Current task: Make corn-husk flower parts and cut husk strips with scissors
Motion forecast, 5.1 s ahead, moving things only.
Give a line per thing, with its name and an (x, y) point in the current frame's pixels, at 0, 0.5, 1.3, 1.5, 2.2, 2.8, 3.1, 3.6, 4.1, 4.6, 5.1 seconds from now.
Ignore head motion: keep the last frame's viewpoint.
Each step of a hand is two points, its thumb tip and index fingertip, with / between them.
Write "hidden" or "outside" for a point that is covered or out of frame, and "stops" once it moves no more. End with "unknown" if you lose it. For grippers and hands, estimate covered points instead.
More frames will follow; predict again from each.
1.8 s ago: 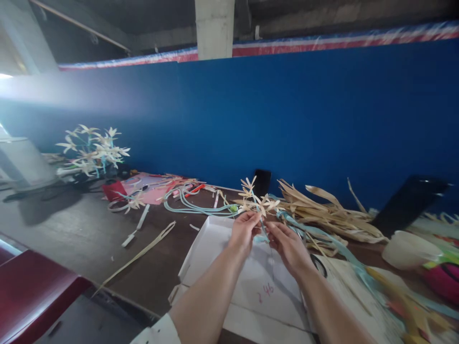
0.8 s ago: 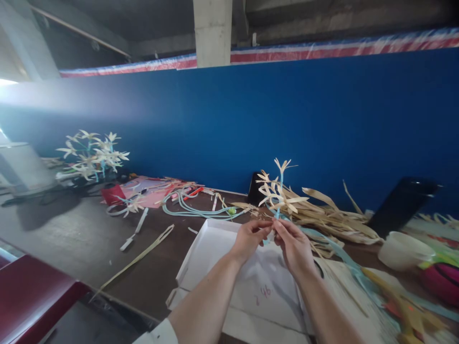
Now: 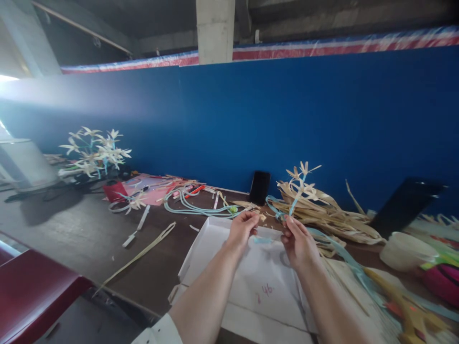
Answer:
corn-husk flower sprig with blue-wrapped wire stem: (298, 194) (292, 192) (280, 193) (284, 193) (267, 197) (255, 200) (257, 202) (271, 210) (266, 210) stops
left hand: (261, 215)/(257, 218) (252, 212)/(251, 218) (278, 235)/(279, 233) (269, 226)/(269, 231) (260, 215)/(263, 213) (258, 212)/(261, 210) (261, 213)/(264, 215) (274, 224)/(272, 228) (271, 221)/(268, 225) stops
right hand: (288, 220)/(287, 217) (284, 221)/(283, 218) (278, 223)/(275, 219) (281, 221)/(278, 217) (268, 226)/(268, 224) (259, 231)/(259, 232) (268, 224)/(266, 220) (278, 221)/(279, 223) stops

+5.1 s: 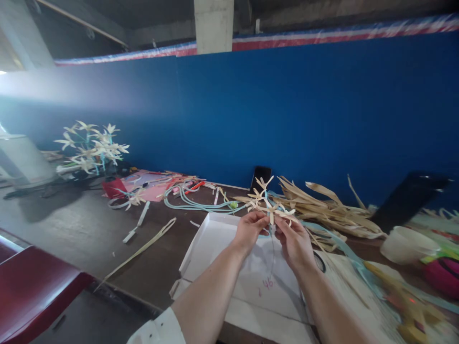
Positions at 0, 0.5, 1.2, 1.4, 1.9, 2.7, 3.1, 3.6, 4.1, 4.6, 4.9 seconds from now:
right hand: (277, 218)/(278, 218) (276, 218)/(276, 217) (276, 218)/(276, 218) (276, 219)/(277, 220) (276, 218)/(277, 220) (267, 222)/(267, 225) (268, 221)/(269, 226) (269, 221)/(268, 223) (271, 220)/(271, 225) (271, 221)/(272, 225) (270, 221)/(269, 218)

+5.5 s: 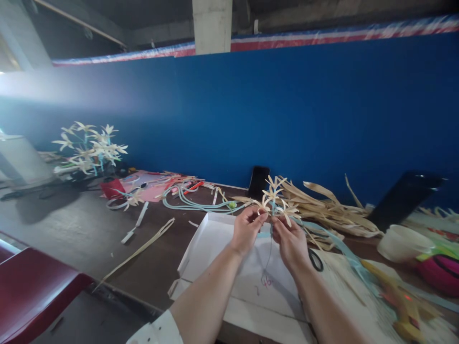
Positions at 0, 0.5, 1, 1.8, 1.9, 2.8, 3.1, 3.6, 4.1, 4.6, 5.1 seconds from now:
corn-husk flower sprig with blue-wrapped wire stem: (274, 203) (271, 203) (272, 203) (275, 206) (275, 206) (277, 207) (276, 207) (286, 204) (285, 200) (286, 197) (293, 198)
left hand: (267, 214)/(266, 215) (266, 212)/(264, 216) (266, 213)/(264, 215) (268, 216)/(269, 217) (269, 217)/(270, 218) (268, 221)/(269, 221) (269, 221)/(270, 223) (282, 230)/(278, 229) (278, 228)/(274, 229) (279, 226)/(274, 229) (280, 226)/(278, 231)
right hand: (273, 216)/(274, 222) (271, 219)/(270, 223) (269, 219)/(269, 225) (272, 218)/(274, 225) (272, 218)/(274, 225) (273, 219)/(275, 225) (273, 218)/(276, 226) (281, 213)/(281, 216) (281, 212)/(281, 211) (279, 213)/(278, 216) (284, 213)/(286, 213)

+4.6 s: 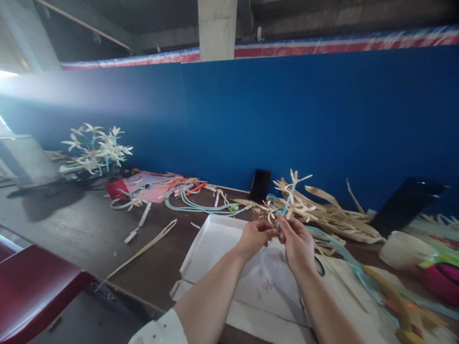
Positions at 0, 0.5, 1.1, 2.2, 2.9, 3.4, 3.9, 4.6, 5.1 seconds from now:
corn-husk flower sprig with blue-wrapped wire stem: (288, 201) (295, 202) (293, 201) (290, 198) (286, 197) (267, 188) (262, 188) (266, 185) (270, 186)
left hand: (280, 230)/(276, 232) (282, 229)/(279, 235) (285, 236)/(281, 238) (279, 229)/(276, 230) (277, 225)/(275, 229) (262, 215)/(265, 216) (260, 213)/(262, 214) (262, 213)/(265, 215) (268, 217)/(268, 216)
right hand: (281, 216)/(279, 219) (286, 217)/(287, 217) (285, 217)/(285, 217) (280, 218)/(277, 216) (277, 218)/(274, 214) (271, 221)/(267, 219) (251, 239)/(249, 238) (253, 235)/(251, 235) (255, 231)/(254, 235)

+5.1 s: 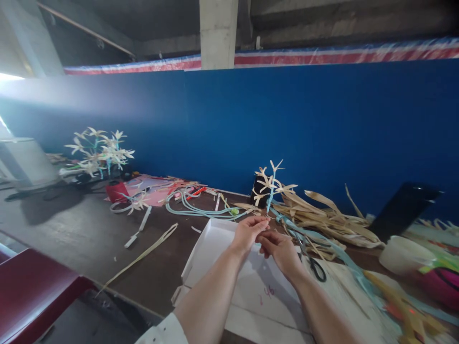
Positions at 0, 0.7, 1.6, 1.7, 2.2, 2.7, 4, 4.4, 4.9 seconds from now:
corn-husk flower sprig with blue-wrapped wire stem: (271, 190) (269, 189) (266, 188) (266, 189) (266, 191) (261, 187) (270, 187) stops

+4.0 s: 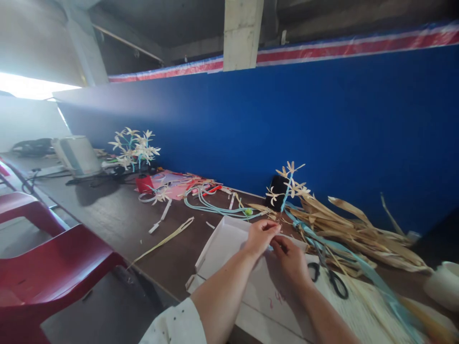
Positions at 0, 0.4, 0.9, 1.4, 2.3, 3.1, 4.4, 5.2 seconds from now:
corn-husk flower sprig with blue-wrapped wire stem: (288, 189) (289, 189) (289, 188) (283, 186) (257, 181) (257, 177) (259, 179) (260, 180)
left hand: (280, 227)/(280, 227) (281, 226)/(281, 227) (282, 227)/(282, 228) (280, 225)/(281, 227) (261, 215)/(263, 215) (256, 211)/(257, 210) (261, 214)/(262, 214) (262, 216)/(264, 215)
right hand: (273, 240)/(269, 238) (274, 239)/(270, 238) (275, 239)/(270, 234) (276, 238)/(270, 235) (274, 239)/(271, 234) (270, 244)/(264, 241) (272, 243)/(268, 241) (267, 252)/(266, 253)

